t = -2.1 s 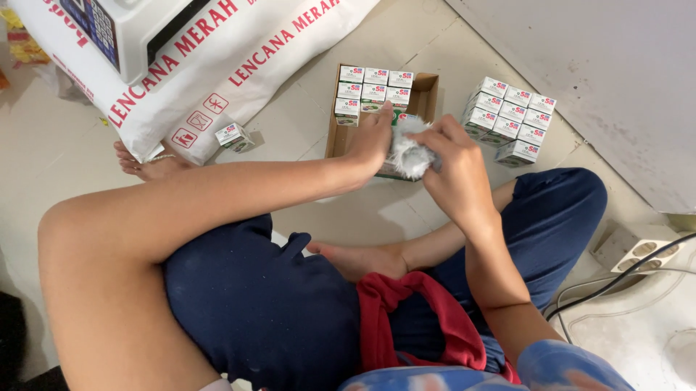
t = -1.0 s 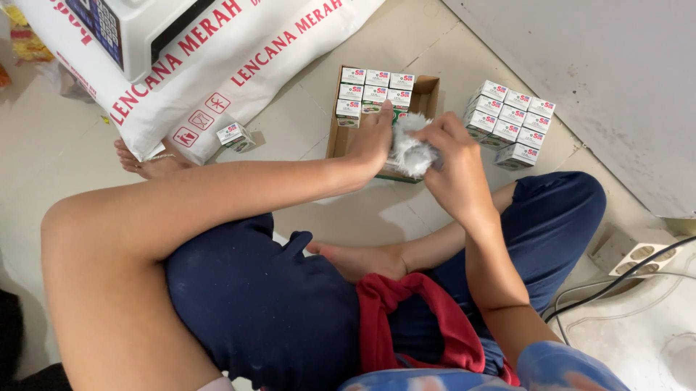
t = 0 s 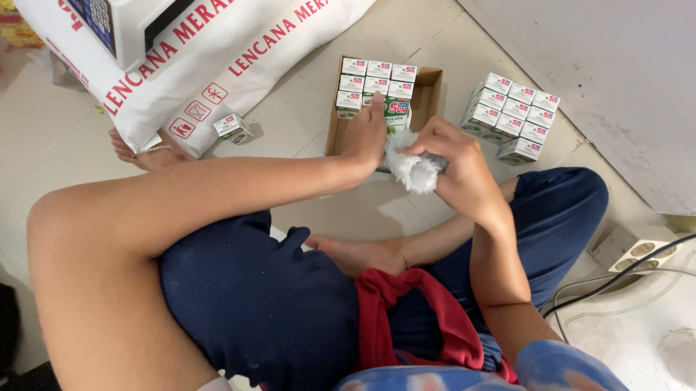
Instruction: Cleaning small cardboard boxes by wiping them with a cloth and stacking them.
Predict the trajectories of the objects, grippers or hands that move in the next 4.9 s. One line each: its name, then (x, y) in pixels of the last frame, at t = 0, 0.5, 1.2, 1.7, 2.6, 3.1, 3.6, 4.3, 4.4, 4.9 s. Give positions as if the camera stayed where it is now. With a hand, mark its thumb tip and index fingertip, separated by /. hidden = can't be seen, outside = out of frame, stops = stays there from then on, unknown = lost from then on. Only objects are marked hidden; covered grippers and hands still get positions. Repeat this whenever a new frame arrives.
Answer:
fluffy pale gray cloth: (414, 163) (421, 151) (429, 134) (421, 137) (432, 117) (462, 104) (443, 109) (431, 123) (442, 113) (431, 124)
small white and green carton: (394, 130) (395, 120) (397, 125) (393, 126) (401, 132) (405, 113) (403, 128) (401, 123) (405, 126) (397, 124)
left hand: (375, 94)/(391, 132) (377, 91)/(397, 121) (385, 86)/(404, 119) (383, 92)/(394, 122) (388, 102)/(401, 131) (386, 72)/(402, 104) (391, 84)/(404, 114) (388, 83)/(404, 116) (395, 90)/(405, 122) (389, 85)/(399, 113)
right hand: (408, 163)/(403, 159) (413, 145)/(414, 146) (423, 128)/(426, 131) (416, 132)/(415, 130) (436, 118)/(438, 116) (466, 105)/(486, 107) (440, 110)/(440, 100) (425, 117)/(425, 110) (436, 104)/(436, 99) (424, 119)/(425, 114)

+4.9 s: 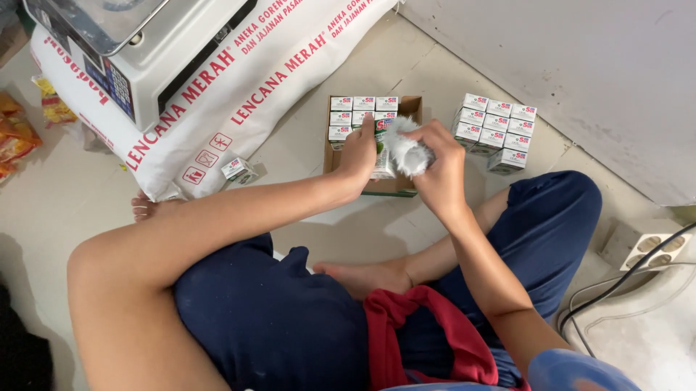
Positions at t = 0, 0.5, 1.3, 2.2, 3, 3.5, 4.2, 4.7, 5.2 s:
fluffy pale gray cloth: (408, 148) (421, 130) (433, 123) (430, 122) (405, 148) (386, 165) (447, 120) (434, 112) (415, 150)
small white and green carton: (383, 150) (391, 154) (396, 156) (391, 152) (380, 151) (371, 149) (392, 153) (385, 149) (391, 154)
left hand: (370, 117)/(384, 140) (376, 120)/(394, 143) (381, 119)/(393, 153) (370, 119)/(387, 153) (365, 118)/(386, 147) (361, 123)/(381, 144) (386, 112)/(395, 139) (384, 112)/(406, 120) (392, 111)/(419, 119)
right hand: (401, 143)/(401, 140) (424, 144)/(427, 127) (425, 128)/(445, 105) (422, 132)/(441, 105) (411, 155)/(409, 138) (404, 163)/(389, 158) (440, 122)/(434, 112) (478, 106)/(475, 100) (407, 144)/(415, 134)

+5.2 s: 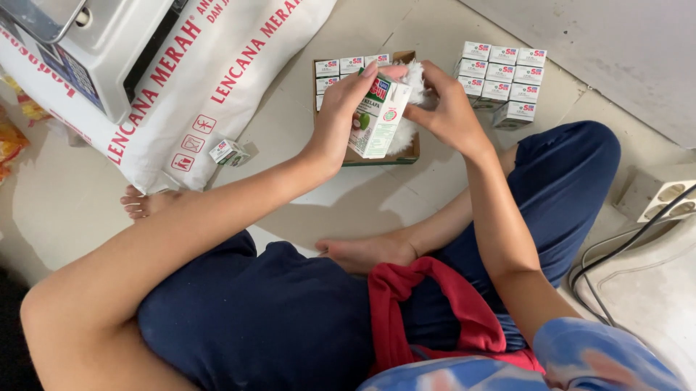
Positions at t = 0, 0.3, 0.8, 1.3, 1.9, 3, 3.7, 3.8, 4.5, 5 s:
fluffy pale gray cloth: (408, 109) (409, 106) (450, 78) (418, 94) (443, 129) (378, 106) (372, 131) (380, 111) (364, 149) (383, 110)
small white and green carton: (378, 116) (374, 118) (367, 110) (374, 113) (377, 122) (355, 130) (350, 128) (356, 126) (358, 122) (366, 127)
left hand: (373, 66)/(408, 72) (374, 74)/(400, 82) (356, 72)/(376, 74) (371, 72)/(388, 94) (372, 79)/(392, 114) (338, 89)/(362, 125) (333, 93)/(351, 120) (344, 95)/(361, 110) (347, 90)/(349, 114) (363, 85)/(368, 112)
right hand: (399, 103)/(407, 90) (401, 139)/(390, 96) (469, 63)/(490, 78) (405, 107)/(412, 75) (435, 118)/(441, 114) (402, 113)/(386, 107) (393, 131)/(377, 129) (411, 123)/(387, 109) (377, 139)/(372, 148) (403, 109)/(390, 109)

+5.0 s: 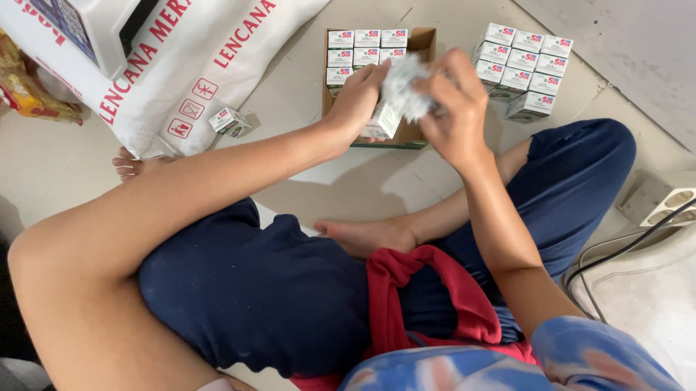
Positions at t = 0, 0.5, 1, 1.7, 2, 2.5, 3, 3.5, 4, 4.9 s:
fluffy pale gray cloth: (408, 89) (415, 78) (399, 91) (360, 147) (455, 57) (433, 63) (399, 62) (408, 59) (428, 55) (373, 94)
small white and green carton: (385, 106) (389, 110) (375, 105) (373, 99) (382, 91) (387, 74) (379, 88) (381, 89) (392, 94) (364, 73)
left hand: (388, 59)/(389, 91) (392, 79)/(395, 98) (393, 61)/(390, 100) (383, 49)/(356, 82) (402, 68)/(369, 70) (390, 39)/(404, 54) (374, 42)/(392, 73) (380, 42)/(397, 85) (395, 51)/(416, 86) (336, 31)/(370, 78)
right hand: (430, 89)/(417, 88) (434, 78)/(427, 90) (423, 93)/(406, 107) (368, 138)/(371, 153) (466, 71)/(482, 69) (436, 67)/(438, 69) (425, 84)/(405, 67) (431, 85)/(413, 63) (439, 85)/(429, 56) (398, 113)/(380, 113)

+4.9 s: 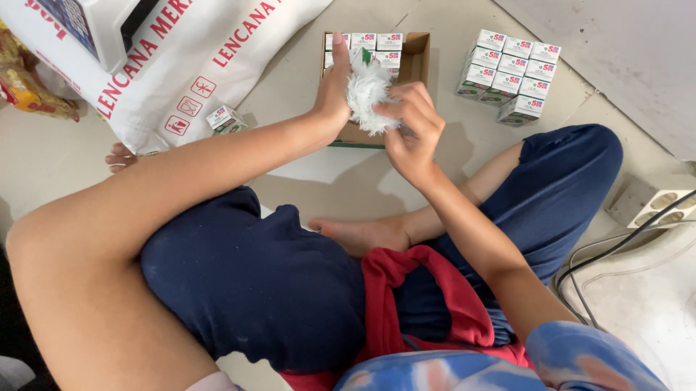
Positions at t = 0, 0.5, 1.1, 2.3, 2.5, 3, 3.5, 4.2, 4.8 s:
fluffy pale gray cloth: (371, 96) (383, 94) (378, 98) (390, 88) (375, 104) (380, 93) (391, 97) (401, 83) (400, 92)
small white and green carton: (362, 76) (364, 71) (362, 64) (354, 63) (359, 57) (356, 61) (371, 94) (381, 109) (387, 108)
left hand: (336, 34)/(368, 81) (335, 31)/(368, 75) (328, 19)/(351, 68) (322, 13)/(361, 49) (328, 9)/(350, 61) (316, 29)/(341, 32) (331, 48)/(369, 78) (371, 68)/(385, 66) (372, 59)/(402, 71)
right hand: (395, 115)/(377, 114) (412, 120)/(393, 102) (408, 125)/(385, 115) (408, 109)/(394, 99) (403, 127)/(384, 119) (408, 118)/(391, 110) (415, 105)/(394, 114) (412, 97)/(401, 101) (414, 103)/(403, 107)

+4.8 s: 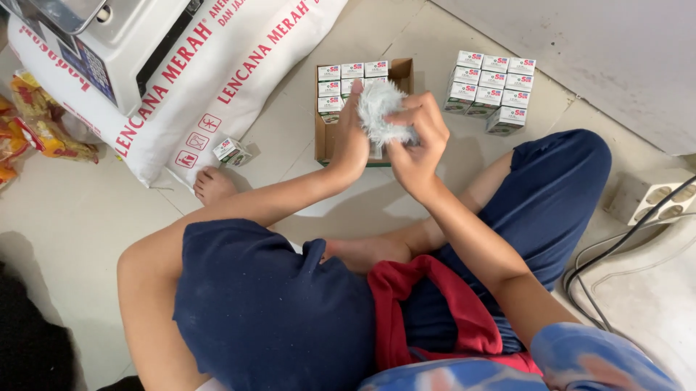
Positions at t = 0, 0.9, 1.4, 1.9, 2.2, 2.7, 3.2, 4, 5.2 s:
fluffy pale gray cloth: (382, 113) (398, 110) (377, 123) (394, 100) (370, 122) (385, 108) (378, 119) (381, 127) (380, 128)
small white and green carton: (373, 128) (374, 126) (367, 126) (376, 118) (360, 117) (356, 124) (360, 125) (368, 109) (364, 112)
left hand: (355, 86)/(384, 94) (363, 86)/(368, 76) (365, 94)/(374, 80) (358, 79)/(372, 88) (348, 81)/(370, 112) (362, 67)/(362, 95) (352, 76)/(353, 108) (356, 53)/(358, 107) (355, 71)/(368, 111)
right hand: (396, 122)/(385, 125) (399, 120)/(402, 118) (383, 131)/(380, 140) (398, 105)/(402, 114) (372, 128)/(376, 135) (381, 115)/(389, 114) (375, 128)/(381, 129) (374, 135)/(388, 140) (378, 131)/(386, 137)

